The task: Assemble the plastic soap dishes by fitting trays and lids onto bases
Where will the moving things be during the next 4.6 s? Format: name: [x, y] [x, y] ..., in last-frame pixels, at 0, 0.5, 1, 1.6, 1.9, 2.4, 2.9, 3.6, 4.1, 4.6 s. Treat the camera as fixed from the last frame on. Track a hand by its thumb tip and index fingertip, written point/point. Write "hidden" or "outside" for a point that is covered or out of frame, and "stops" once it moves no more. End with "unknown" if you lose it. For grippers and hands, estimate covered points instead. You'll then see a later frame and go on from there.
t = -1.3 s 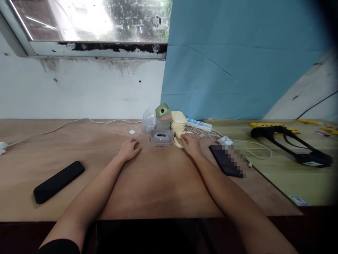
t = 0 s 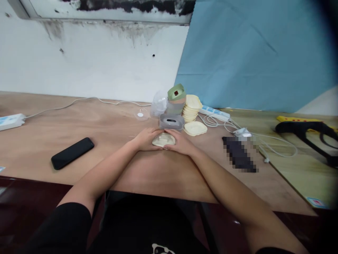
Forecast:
grey slotted tray: [172, 121] [172, 121] [172, 121] [172, 121] [172, 121] [172, 121] [171, 122] [163, 122] [161, 131] [164, 130]
left hand: [162, 149]/[166, 131] [160, 148]/[162, 131] [160, 147]/[161, 130] [160, 146]/[160, 130] [160, 147]/[160, 131] [160, 146]/[160, 130] [160, 149]/[161, 131] [156, 132]/[154, 117] [152, 125]/[150, 118] [156, 131]/[156, 121]
right hand: [164, 147]/[164, 129] [164, 148]/[163, 130] [164, 147]/[163, 131] [164, 146]/[163, 131] [164, 147]/[163, 131] [168, 138]/[167, 129] [178, 127]/[179, 122] [171, 134]/[170, 131] [166, 145]/[169, 123] [170, 138]/[171, 122]

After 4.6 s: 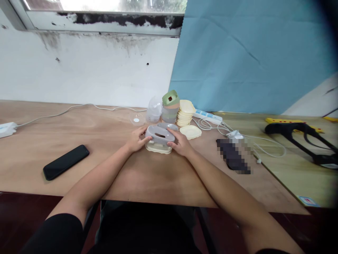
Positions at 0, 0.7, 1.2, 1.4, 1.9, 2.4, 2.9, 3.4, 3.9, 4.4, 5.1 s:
grey slotted tray: [160, 135] [159, 139] [158, 143] stops
clear lid with round sticker: [136, 119] [136, 119] [136, 119] [136, 119] [136, 119] [136, 119] [139, 119] [160, 130] [158, 136] [157, 138] [156, 139]
left hand: [151, 137]/[152, 126] [152, 142]/[152, 132] [152, 152]/[154, 135] [151, 154]/[154, 135] [153, 148]/[152, 133] [143, 134]/[141, 123] [140, 127]/[140, 125] [145, 124]/[145, 126] [145, 127]/[150, 131] [151, 135]/[148, 130] [151, 137]/[149, 132]
right hand: [166, 143]/[166, 127] [166, 143]/[164, 132] [165, 153]/[163, 135] [164, 154]/[163, 135] [163, 154]/[162, 133] [163, 154]/[161, 133] [163, 152]/[162, 133] [165, 141]/[171, 122] [164, 146]/[168, 133] [164, 149]/[165, 132] [163, 151]/[162, 132]

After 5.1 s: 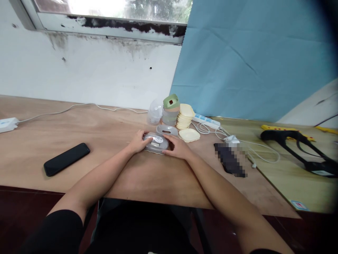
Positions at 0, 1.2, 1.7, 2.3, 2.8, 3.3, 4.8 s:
cream soap dish base: [189, 135] [189, 135] [189, 135] [189, 135] [189, 135] [189, 135] [174, 147]
grey slotted tray: [156, 144] [155, 145] [152, 141] [130, 124] [124, 118] [127, 116] [127, 117]
clear lid with round sticker: [156, 140] [154, 142] [152, 138] [130, 121] [124, 116] [127, 114] [127, 115]
left hand: [152, 138]/[150, 133] [156, 141]/[156, 132] [159, 149]/[163, 141] [136, 130]/[140, 125] [132, 128]/[130, 118] [133, 127]/[129, 115] [165, 163]/[167, 151]
right hand: [163, 152]/[162, 134] [161, 151]/[160, 139] [162, 150]/[160, 138] [163, 147]/[161, 139] [168, 138]/[166, 135] [175, 134]/[172, 131] [177, 134]/[175, 130]

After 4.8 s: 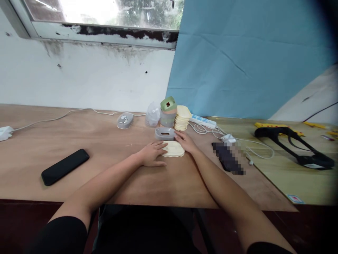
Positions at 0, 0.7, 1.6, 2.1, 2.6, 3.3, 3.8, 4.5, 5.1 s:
cream soap dish base: [173, 149] [157, 148] [156, 154] [156, 154] hidden hidden hidden hidden hidden
grey slotted tray: [165, 133] [167, 134] [158, 142] [156, 145] stops
clear lid with round sticker: hidden hidden hidden hidden hidden [154, 110] [154, 110] [155, 110] [168, 128]
left hand: [165, 166]/[167, 153] [156, 158]/[156, 142] [155, 150]/[152, 132] [153, 153]/[153, 138] [154, 159]/[156, 139] [154, 138]/[153, 130] [156, 120]/[157, 113] [151, 114]/[153, 115] [160, 136]/[156, 135]
right hand: [175, 136]/[174, 132] [171, 140]/[177, 137] [164, 148]/[164, 137] [164, 152]/[163, 137] [163, 155]/[162, 137] [163, 154]/[162, 138] [163, 154]/[162, 138] [163, 154]/[162, 138] [164, 147]/[164, 134]

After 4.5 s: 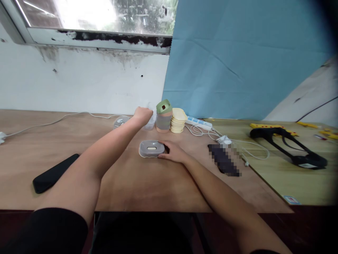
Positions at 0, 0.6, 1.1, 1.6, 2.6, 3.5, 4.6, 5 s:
grey slotted tray: [152, 148] [152, 148] [152, 149] [152, 149] [152, 150] [152, 150] [149, 144] [133, 136]
clear lid with round sticker: [150, 113] [162, 131] [155, 139] [153, 143] [152, 146] [152, 146] [149, 141] [133, 134]
left hand: [147, 117]/[148, 118] [155, 139]/[151, 138] [147, 141]/[145, 134] [143, 141]/[142, 134] [144, 142]/[142, 139] [144, 142]/[143, 140] [147, 151]/[145, 137] [133, 140]/[128, 130]
right hand: [159, 157]/[157, 141] [160, 151]/[160, 137] [169, 140]/[167, 142] [163, 143]/[166, 151] [162, 145]/[167, 153] [161, 146]/[167, 154] [163, 145]/[163, 144] [171, 138]/[172, 136]

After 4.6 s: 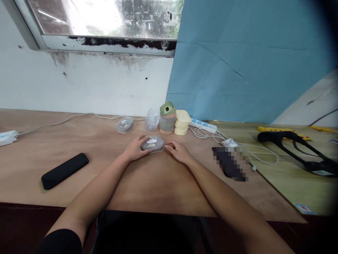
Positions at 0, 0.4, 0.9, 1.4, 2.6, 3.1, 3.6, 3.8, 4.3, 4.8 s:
cream soap dish base: [183, 116] [183, 116] [183, 116] [182, 116] [147, 143] [158, 146] [156, 151] stops
grey slotted tray: [153, 145] [137, 136] [128, 130] [128, 128] [134, 123] stops
clear lid with round sticker: [153, 142] [136, 134] [128, 128] [128, 126] [134, 121] stops
left hand: [151, 151]/[149, 138] [137, 140]/[132, 131] [132, 133]/[123, 127] [132, 133]/[129, 130] [134, 127]/[120, 122] [140, 131]/[135, 123] [157, 159]/[156, 148] stops
right hand: [166, 146]/[167, 146] [175, 139]/[175, 137] [177, 136]/[178, 132] [182, 124]/[183, 120] [163, 146]/[162, 148] [170, 139]/[170, 144] [167, 143]/[168, 139] [166, 141]/[166, 137] [169, 120]/[170, 113] [169, 115]/[168, 111]

